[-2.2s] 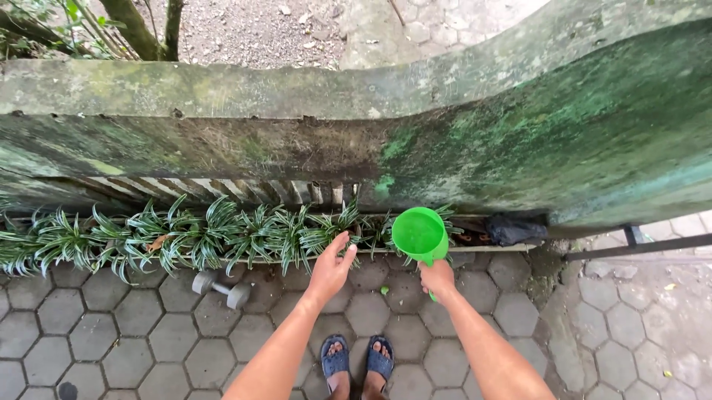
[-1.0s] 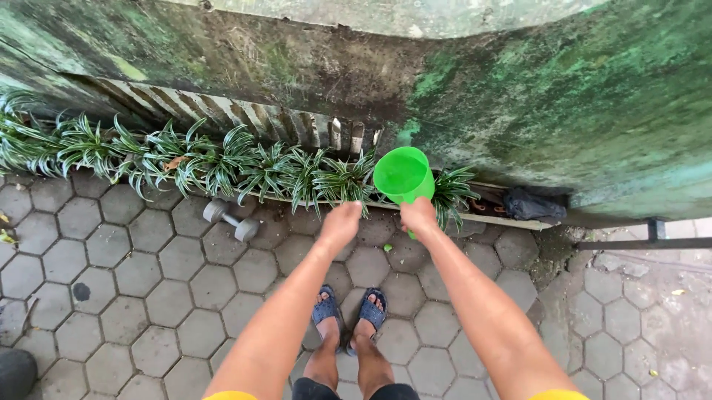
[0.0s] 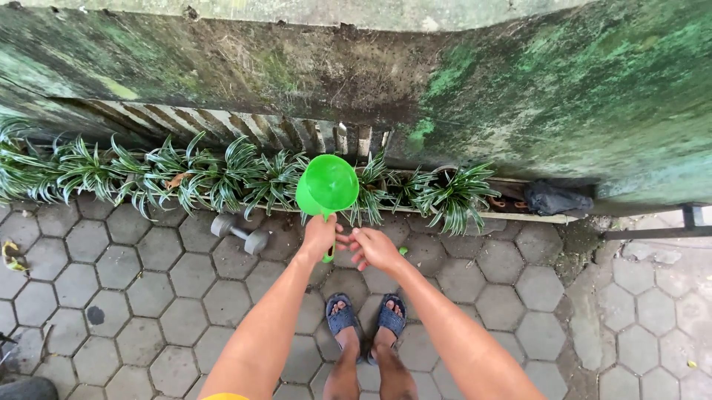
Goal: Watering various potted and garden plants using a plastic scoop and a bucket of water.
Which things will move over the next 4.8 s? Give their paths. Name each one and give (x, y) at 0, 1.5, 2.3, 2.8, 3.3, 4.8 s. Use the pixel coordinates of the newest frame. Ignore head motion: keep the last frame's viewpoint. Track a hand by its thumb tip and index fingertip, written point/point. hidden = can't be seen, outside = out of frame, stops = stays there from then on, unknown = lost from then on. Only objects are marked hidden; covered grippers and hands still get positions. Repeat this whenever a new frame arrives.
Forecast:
green plastic scoop: (327, 187) (314, 173) (291, 163) (264, 163) (261, 160) (294, 164)
left hand: (334, 215)/(340, 226) (320, 207)/(320, 220) (296, 197)/(297, 210) (273, 198)/(275, 211) (271, 196)/(270, 209) (301, 200)/(300, 212)
right hand: (355, 230)/(351, 241) (352, 179)/(352, 177) (338, 158)/(332, 165) (316, 155)/(312, 161) (310, 147)/(305, 159) (343, 146)/(332, 163)

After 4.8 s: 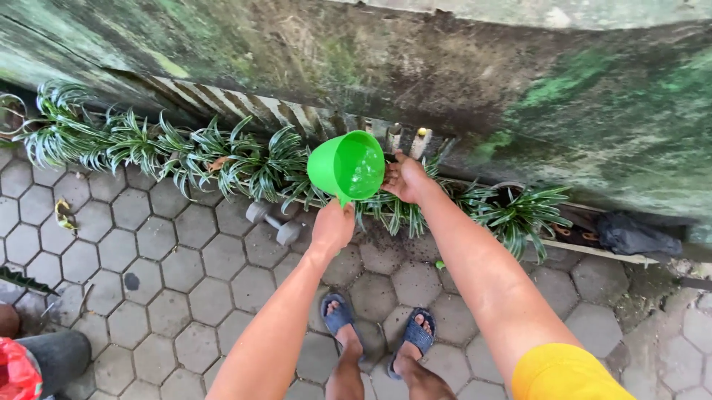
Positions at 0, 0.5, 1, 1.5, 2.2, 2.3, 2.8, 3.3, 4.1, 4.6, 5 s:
green plastic scoop: (346, 167) (296, 164) (272, 152) (268, 152) (271, 153) (271, 153) (269, 147) (271, 144) (196, 136) stops
left hand: (349, 208)/(346, 220) (300, 202)/(297, 214) (275, 189)/(270, 200) (271, 189)/(266, 198) (275, 192)/(271, 201) (276, 190)/(270, 200) (276, 186)/(271, 194) (275, 182)/(271, 191) (200, 175)/(199, 185) (198, 176)/(193, 184) (199, 174)/(193, 182)
right hand: (399, 149)/(383, 165) (359, 144)/(345, 163) (332, 135)/(317, 156) (329, 136)/(315, 156) (330, 136)/(319, 156) (331, 134)/(319, 155) (330, 130)/(315, 152) (331, 127)/(317, 151) (275, 126)/(262, 148) (265, 133)/(256, 149) (257, 145)/(258, 153)

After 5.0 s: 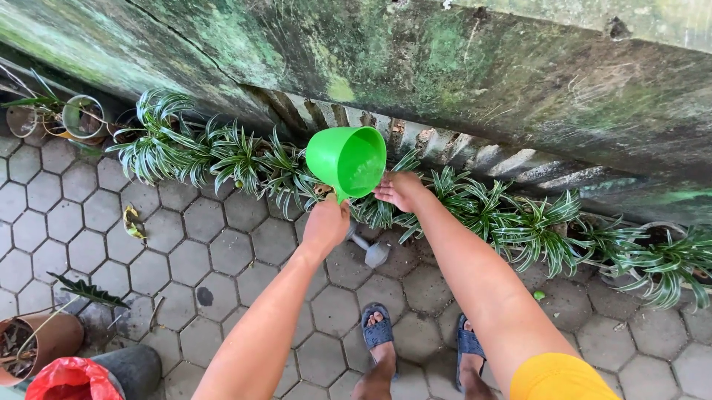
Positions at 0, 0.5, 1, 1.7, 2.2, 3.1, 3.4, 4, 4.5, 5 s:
green plastic scoop: (346, 162) (344, 165) (336, 166) (290, 154) (281, 159) (341, 170) (378, 177) (399, 179) (364, 178) (341, 163)
left hand: (348, 208)/(339, 215) (347, 210)/(337, 218) (339, 207)/(331, 214) (297, 197)/(289, 205) (288, 201)/(281, 209) (340, 209)/(332, 215) (382, 213)/(387, 220) (397, 209)/(410, 232) (321, 212)/(324, 209) (280, 207)/(284, 205)
right hand: (388, 171)/(382, 177) (415, 179)/(414, 177) (412, 185)/(409, 184) (375, 178)/(376, 178) (377, 179)/(376, 179) (420, 210)/(435, 202) (413, 223)/(409, 230) (394, 231)/(391, 240) (358, 223)/(368, 228) (337, 211)/(349, 212)

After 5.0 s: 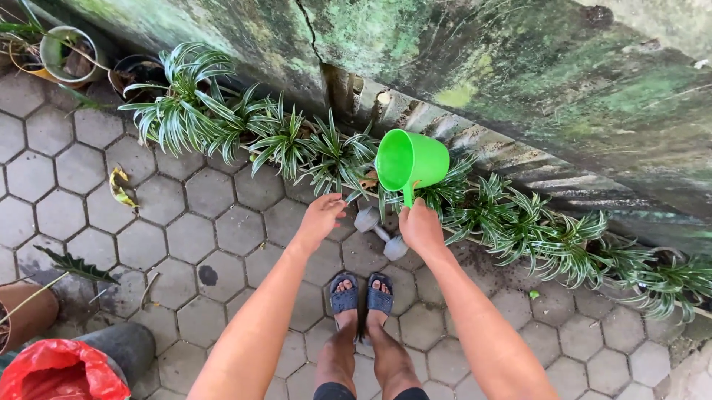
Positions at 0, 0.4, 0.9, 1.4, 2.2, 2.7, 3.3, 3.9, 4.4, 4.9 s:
green plastic scoop: (411, 162) (415, 154) (446, 166) (417, 159) (402, 134) (398, 134) (351, 145) (325, 128) (327, 122) (328, 115)
left hand: (343, 202)/(340, 198) (347, 200)/(345, 196) (365, 202)/(361, 197) (356, 202)/(353, 198) (339, 200)/(336, 195) (321, 198)/(319, 194) (284, 187)/(285, 184) (260, 177)/(263, 175) (263, 173)/(265, 172) (267, 163)/(269, 161)
right hand: (403, 212)/(411, 213) (409, 205)/(417, 206) (437, 217)/(446, 216) (412, 212)/(420, 208) (396, 193)/(409, 184) (385, 193)/(399, 186) (342, 197)/(356, 196) (312, 185)/(329, 176) (316, 183)/(333, 170) (318, 182)/(334, 167)

